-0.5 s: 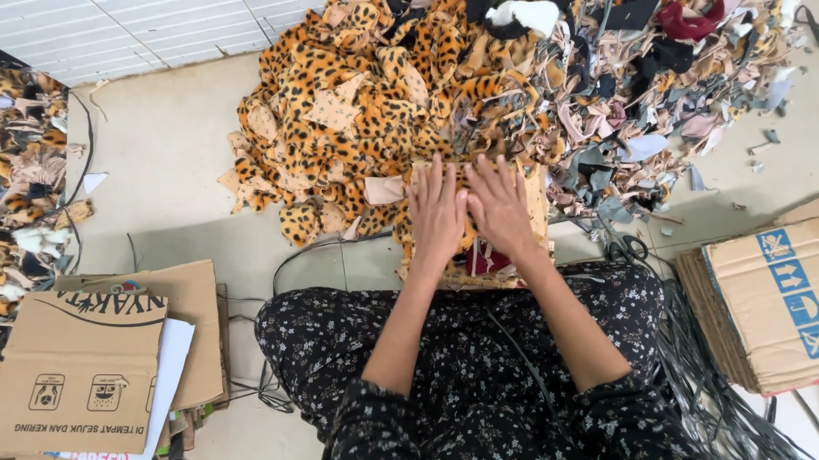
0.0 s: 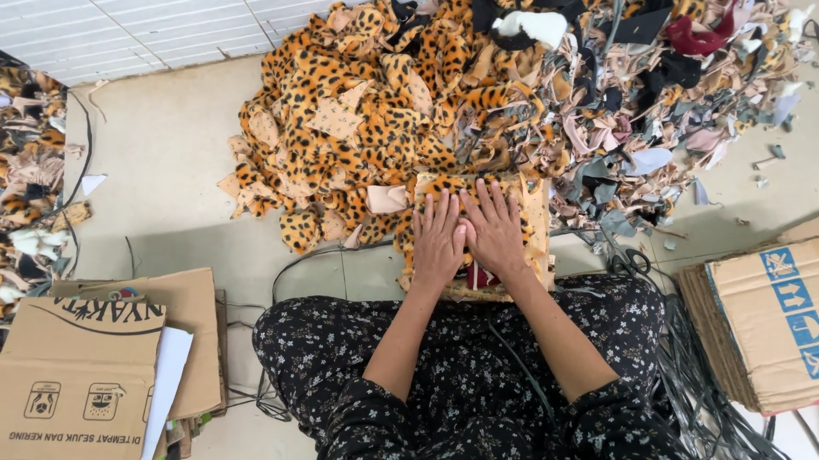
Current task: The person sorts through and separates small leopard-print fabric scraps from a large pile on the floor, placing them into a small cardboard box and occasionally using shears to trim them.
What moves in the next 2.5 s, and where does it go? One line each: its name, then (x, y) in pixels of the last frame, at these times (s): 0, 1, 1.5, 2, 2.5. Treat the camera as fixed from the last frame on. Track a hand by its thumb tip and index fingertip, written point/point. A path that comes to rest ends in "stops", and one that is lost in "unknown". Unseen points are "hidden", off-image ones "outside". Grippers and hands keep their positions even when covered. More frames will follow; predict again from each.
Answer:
leopard-print fabric strip: hidden (406, 147) (431, 171) (534, 224) (518, 226)
left hand: (464, 225)/(457, 196) (390, 172)/(386, 167) (420, 144)/(425, 136) (541, 188)/(538, 171) (526, 176)/(522, 177)
right hand: (459, 219)/(460, 190) (395, 142)/(414, 128) (436, 191)/(437, 161) (547, 254)/(555, 244) (527, 255)/(526, 248)

